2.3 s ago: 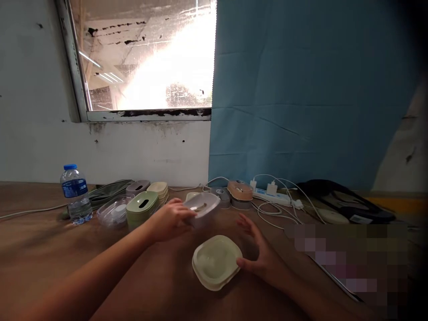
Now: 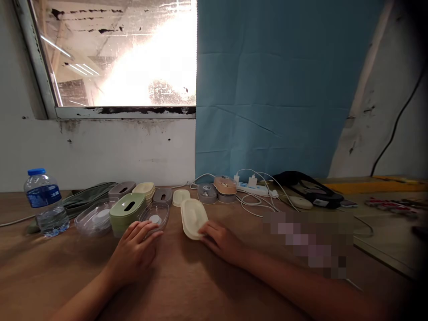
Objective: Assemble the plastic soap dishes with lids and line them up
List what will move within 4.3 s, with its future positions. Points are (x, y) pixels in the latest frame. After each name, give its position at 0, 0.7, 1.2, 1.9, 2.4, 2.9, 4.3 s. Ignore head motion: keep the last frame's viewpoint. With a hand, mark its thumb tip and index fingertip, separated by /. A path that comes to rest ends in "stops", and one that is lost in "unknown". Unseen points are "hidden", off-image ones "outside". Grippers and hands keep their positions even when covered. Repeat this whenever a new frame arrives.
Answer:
cream soap dish base: (194, 218) (181, 195) stops
clear soap dish lid: (207, 190) (207, 190) (207, 190) (207, 190) (206, 192) (206, 194) (202, 249)
gray slotted soap dish insert: (207, 194) (207, 194) (207, 194) (207, 194) (206, 197) (204, 200) (201, 258)
left hand: (153, 242)/(165, 231) (149, 235)/(159, 227) (148, 236)/(158, 228) (148, 237)/(158, 231) (146, 238)/(158, 234) (146, 237)/(159, 233) (190, 281)/(183, 227)
right hand: (204, 236)/(200, 235) (182, 203)/(182, 199) (183, 203)/(183, 198) (184, 203)/(183, 198) (197, 199)/(195, 188) (204, 211)/(202, 195) (217, 280)/(199, 237)

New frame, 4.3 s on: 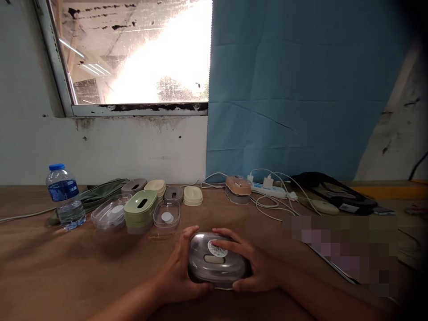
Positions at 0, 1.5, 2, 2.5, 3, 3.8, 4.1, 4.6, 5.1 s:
clear soap dish lid: (216, 252) (170, 210) stops
gray slotted soap dish insert: (216, 262) (214, 259) (214, 260) (217, 249) (212, 240) (180, 181) (179, 187) stops
cream soap dish base: (216, 285) (214, 283) (214, 283) (219, 271) (219, 260) (215, 264) (216, 264) (220, 255) (220, 251)
left hand: (206, 286)/(197, 228) (162, 221)/(170, 218) (169, 229)/(175, 221) (198, 282)/(208, 259) (197, 261)/(199, 252) (183, 188)/(183, 185) (180, 194)/(180, 192) (179, 196)/(178, 191) (181, 192)/(179, 190)
right hand: (237, 287)/(214, 240) (231, 234)/(230, 238) (241, 292)/(217, 239) (239, 263)/(225, 217) (239, 243)/(221, 224) (239, 252)/(224, 229) (240, 256)/(225, 231) (239, 246)/(229, 229) (239, 245)/(231, 230)

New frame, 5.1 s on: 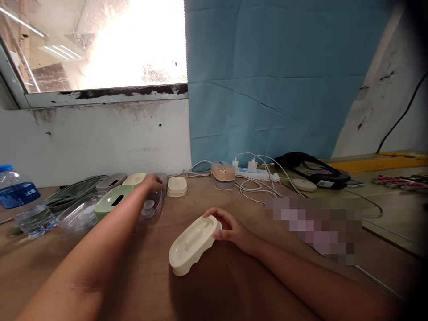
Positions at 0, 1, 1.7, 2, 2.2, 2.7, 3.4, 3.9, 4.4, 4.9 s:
cream soap dish base: (195, 243) (192, 230) (176, 181) stops
clear soap dish lid: (223, 169) (223, 169) (223, 169) (223, 169) (223, 169) (220, 170) (193, 228) (184, 248) (189, 223) (202, 236)
pink slotted soap dish insert: (223, 172) (223, 172) (223, 172) (223, 172) (223, 172) (220, 174) (192, 235) (182, 255) (186, 251) (193, 257)
cream soap dish base: hidden hidden hidden hidden hidden hidden (191, 256) (182, 283) (187, 275) (188, 284)
left hand: (164, 184)/(162, 182) (160, 236)/(169, 230) (148, 237)/(155, 238) (148, 238)/(155, 237) (147, 239)/(155, 237) (147, 237)/(154, 237) (152, 239)/(157, 233) (164, 289)/(167, 225) (171, 267)/(164, 225) (168, 277)/(184, 269)
right hand: (213, 235)/(208, 219) (219, 235)/(206, 237) (182, 186)/(179, 183) (178, 192)/(175, 187) (181, 190)/(178, 179) (220, 180)/(226, 168) (211, 248)/(207, 232) (212, 277)/(205, 241) (213, 233)/(207, 213) (214, 209)/(208, 225)

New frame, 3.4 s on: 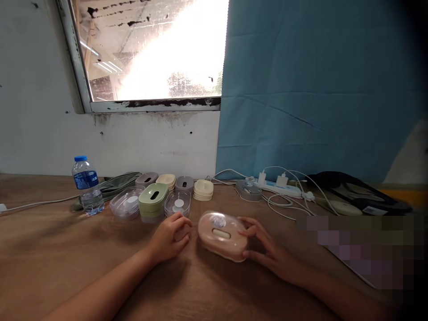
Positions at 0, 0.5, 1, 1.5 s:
clear soap dish lid: (223, 232) (216, 248) (221, 226) (236, 239)
pink slotted soap dish insert: (223, 237) (216, 253) (222, 249) (234, 254)
cream soap dish base: (223, 256) (218, 277) (225, 271) (230, 276)
left hand: (189, 234)/(193, 229) (202, 279)/(203, 223) (209, 260)/(201, 222) (212, 266)/(226, 263)
right hand: (245, 252)/(240, 237) (248, 279)/(239, 245) (248, 238)/(241, 219) (251, 215)/(241, 230)

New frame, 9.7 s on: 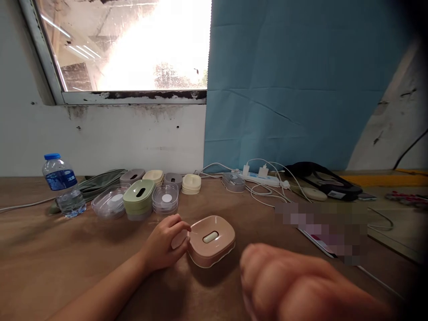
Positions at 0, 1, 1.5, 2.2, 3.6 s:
pink slotted soap dish insert: (211, 240) (205, 237) (208, 229) (197, 211) (176, 176)
cream soap dish base: (213, 261) (206, 256) (208, 256) (202, 251) (207, 247)
left hand: (187, 237)/(192, 233) (192, 260)/(195, 231) (194, 239)/(195, 228) (190, 236)/(186, 221) (181, 181)/(177, 182)
right hand: outside (227, 252)/(215, 210) (231, 265)/(216, 211) (224, 229)/(223, 202) (227, 257)/(216, 242)

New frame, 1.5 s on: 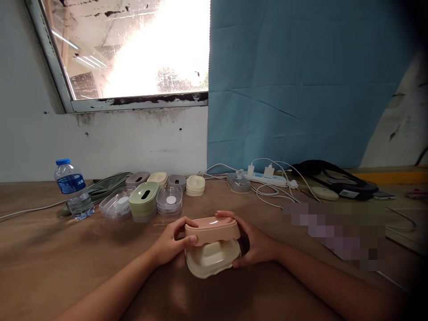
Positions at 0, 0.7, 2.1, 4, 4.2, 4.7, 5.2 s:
pink slotted soap dish insert: (212, 230) (201, 213) (180, 178) (177, 180) stops
cream soap dish base: (213, 258) (206, 253) (211, 248) (198, 180) (198, 180) (194, 181) (194, 181)
gray soap dish with clear lid: (239, 183) (239, 183) (239, 183) (239, 183) (239, 183) (235, 183) (218, 212)
left hand: (198, 240)/(199, 229) (194, 237)/(190, 223) (185, 183)/(181, 184) (199, 187)/(198, 184) (200, 189)/(198, 184) (212, 250)/(216, 239) (199, 233)/(200, 219)
right hand: (237, 267)/(220, 213) (229, 231)/(226, 203) (232, 259)/(221, 243) (229, 218)/(224, 211) (227, 211)/(222, 203) (235, 192)/(237, 179) (230, 227)/(224, 208)

